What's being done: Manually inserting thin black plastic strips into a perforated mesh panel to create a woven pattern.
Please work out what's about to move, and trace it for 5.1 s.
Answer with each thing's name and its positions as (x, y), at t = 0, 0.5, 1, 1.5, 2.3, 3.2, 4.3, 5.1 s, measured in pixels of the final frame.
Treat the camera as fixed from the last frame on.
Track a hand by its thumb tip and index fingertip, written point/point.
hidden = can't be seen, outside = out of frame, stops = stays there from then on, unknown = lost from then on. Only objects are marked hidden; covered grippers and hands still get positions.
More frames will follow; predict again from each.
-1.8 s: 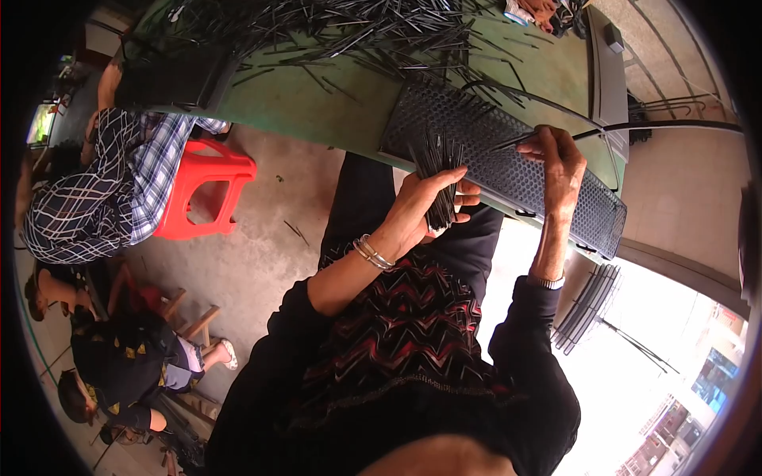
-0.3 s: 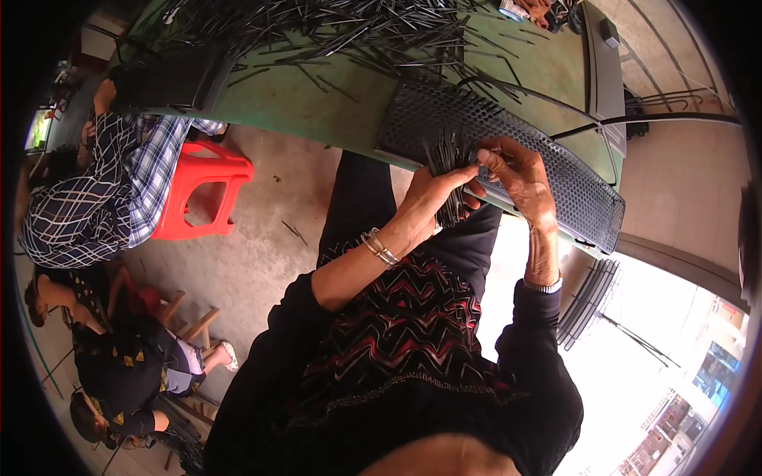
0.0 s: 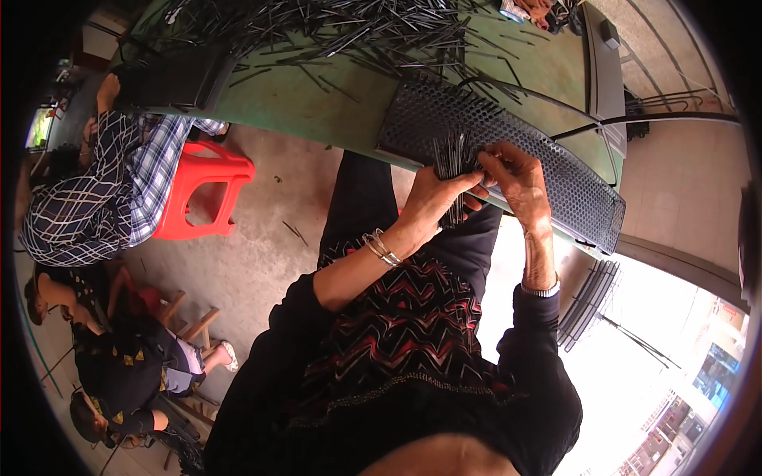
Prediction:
bundle of thin black plastic strips: (451, 178) (451, 177) (454, 185) (450, 182) (455, 180) (467, 188) (477, 190) (481, 187)
thin black plastic strip: hidden (479, 167) (522, 117) (518, 114) hidden hidden hidden hidden
left hand: (481, 171)/(484, 175) (476, 168)/(477, 170) (475, 171)/(476, 187) (476, 174)/(475, 181) (479, 170)/(481, 175) (494, 178)/(494, 191) (506, 179)/(505, 193) (508, 177)/(504, 188)
right hand: (484, 158)/(481, 157) (493, 154)/(484, 151) (545, 116)/(544, 110) (535, 114)/(532, 104) (547, 137)/(543, 137) (523, 128)/(529, 125) (527, 137)/(533, 134) (569, 128)/(568, 127)

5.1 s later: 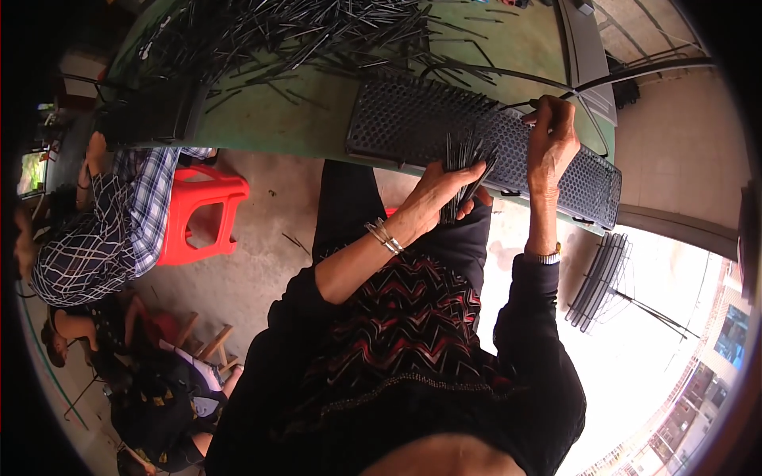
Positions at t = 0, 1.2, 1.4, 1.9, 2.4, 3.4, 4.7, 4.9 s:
bundle of thin black plastic strips: (458, 177) (459, 182) (462, 183) (468, 186) (472, 188) (470, 178) stops
thin black plastic strip: hidden hidden (484, 166) (517, 110) hidden hidden hidden hidden
left hand: (485, 163)/(484, 175) (487, 169)/(490, 181) (489, 172)/(491, 182) (499, 172)/(500, 183) (502, 179)/(502, 186) (493, 167)/(500, 171) stops
right hand: (545, 102)/(544, 102) (509, 124)/(518, 119) (496, 152)/(496, 147) (538, 109)/(536, 107) (505, 139)/(507, 138) (524, 116)/(528, 105) (514, 140)/(516, 143) (513, 152)/(510, 149)

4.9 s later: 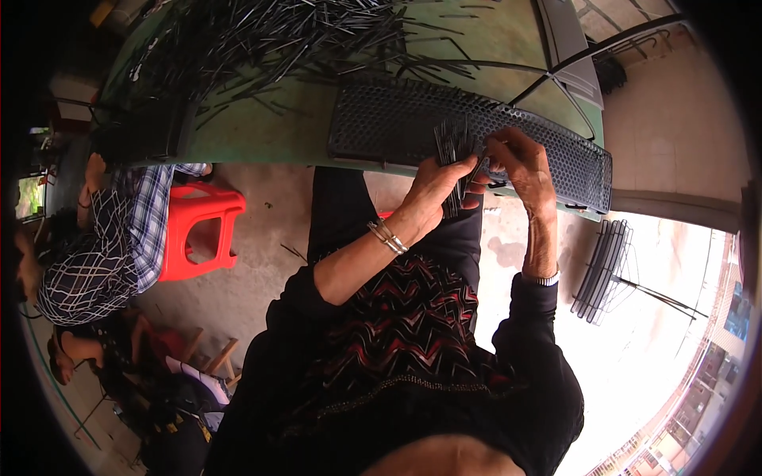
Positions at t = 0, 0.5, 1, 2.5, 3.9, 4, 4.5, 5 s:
bundle of thin black plastic strips: (454, 169) (457, 173) (455, 172) (464, 177) (475, 176) (474, 177) (476, 177) (482, 176)
thin black plastic strip: (479, 162) (515, 108) hidden hidden hidden hidden hidden hidden
thin black plastic strip: hidden hidden hidden hidden hidden hidden (515, 153) (527, 113)
left hand: (478, 159)/(480, 165) (477, 162)/(484, 163) (478, 160)/(481, 170) (487, 163)/(491, 172) (495, 167)/(497, 174) (494, 167)/(497, 175) (497, 165)/(503, 171) (503, 165)/(508, 171)
right hand: (495, 142)/(492, 140) (537, 103)/(535, 102) (517, 104)/(518, 101) (497, 150)/(494, 145) (524, 103)/(531, 107) (521, 106)/(529, 113) (537, 136)/(535, 137) (550, 113)/(552, 117)

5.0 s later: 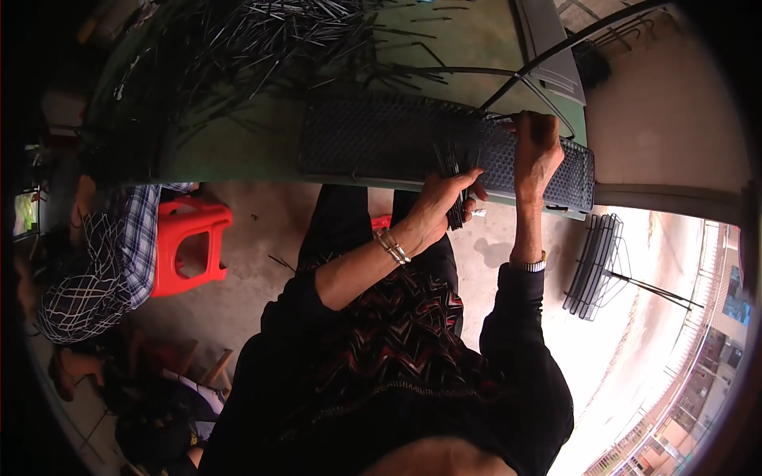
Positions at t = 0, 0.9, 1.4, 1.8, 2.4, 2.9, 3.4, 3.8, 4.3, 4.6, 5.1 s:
bundle of thin black plastic strips: (456, 183) (457, 187) (464, 193) (463, 192) (463, 192) (464, 192) (462, 192) (457, 195) (467, 204) (466, 201) (474, 210)
thin black plastic strip: hidden (498, 159) (504, 115) hidden hidden hidden hidden hidden hidden hidden hidden
thin black plastic strip: hidden hidden hidden hidden (523, 137) (509, 118) hidden hidden hidden hidden hidden
thin black plastic strip: hidden hidden hidden hidden hidden hidden hidden (498, 187) (517, 127) hidden hidden
left hand: (477, 172)/(484, 177) (479, 170)/(484, 176) (485, 176)/(492, 183) (486, 176)/(491, 185) (486, 176)/(488, 184) (484, 176)/(487, 185) (486, 176)/(489, 183) (477, 176)/(483, 181) (491, 188)/(495, 194) (488, 185)/(494, 192) (491, 192)/(498, 199)
right hand: (526, 115)/(528, 119) (525, 138)/(520, 139) (522, 111)/(523, 109) (511, 114)/(518, 111) (548, 126)/(545, 127) (523, 112)/(529, 116) (499, 148)/(501, 154) (522, 156)/(517, 159) (541, 123)/(538, 118) (523, 134)/(527, 124) (561, 136)/(557, 134)

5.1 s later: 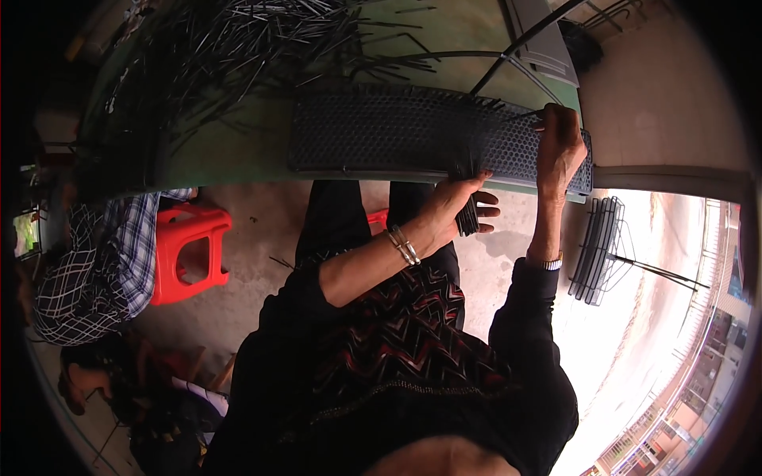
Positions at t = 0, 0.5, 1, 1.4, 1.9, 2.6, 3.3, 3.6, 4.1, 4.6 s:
thin black plastic strip: hidden hidden (488, 165) (527, 109) hidden hidden hidden hidden hidden hidden
right hand: (550, 112)/(546, 110) (534, 102)/(532, 98) (501, 150)/(497, 150) (551, 105)/(548, 102) (524, 108)/(526, 100) (559, 109)/(556, 106) (551, 105)/(545, 100) (524, 111)/(529, 109) (560, 115)/(558, 115) (531, 117)/(534, 112)

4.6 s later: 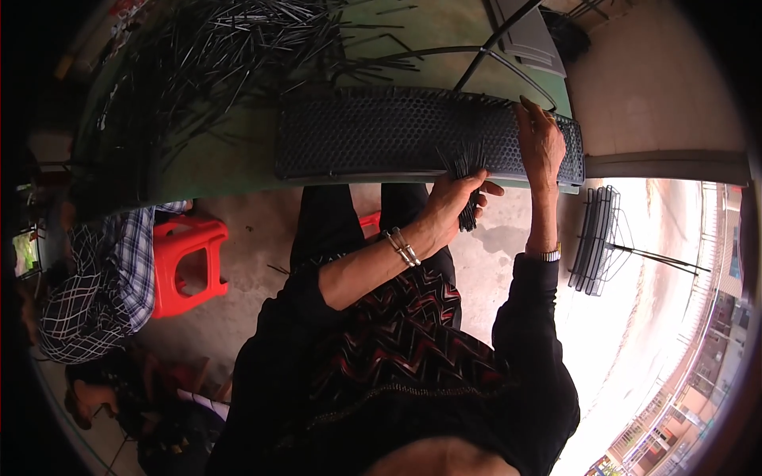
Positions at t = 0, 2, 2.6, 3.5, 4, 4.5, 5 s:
right hand: (519, 111)/(522, 106) (557, 100)/(555, 98) (511, 137)/(510, 145) (571, 108)/(567, 108) (558, 99)/(557, 98) (525, 132)/(523, 133) (574, 121)/(573, 119)

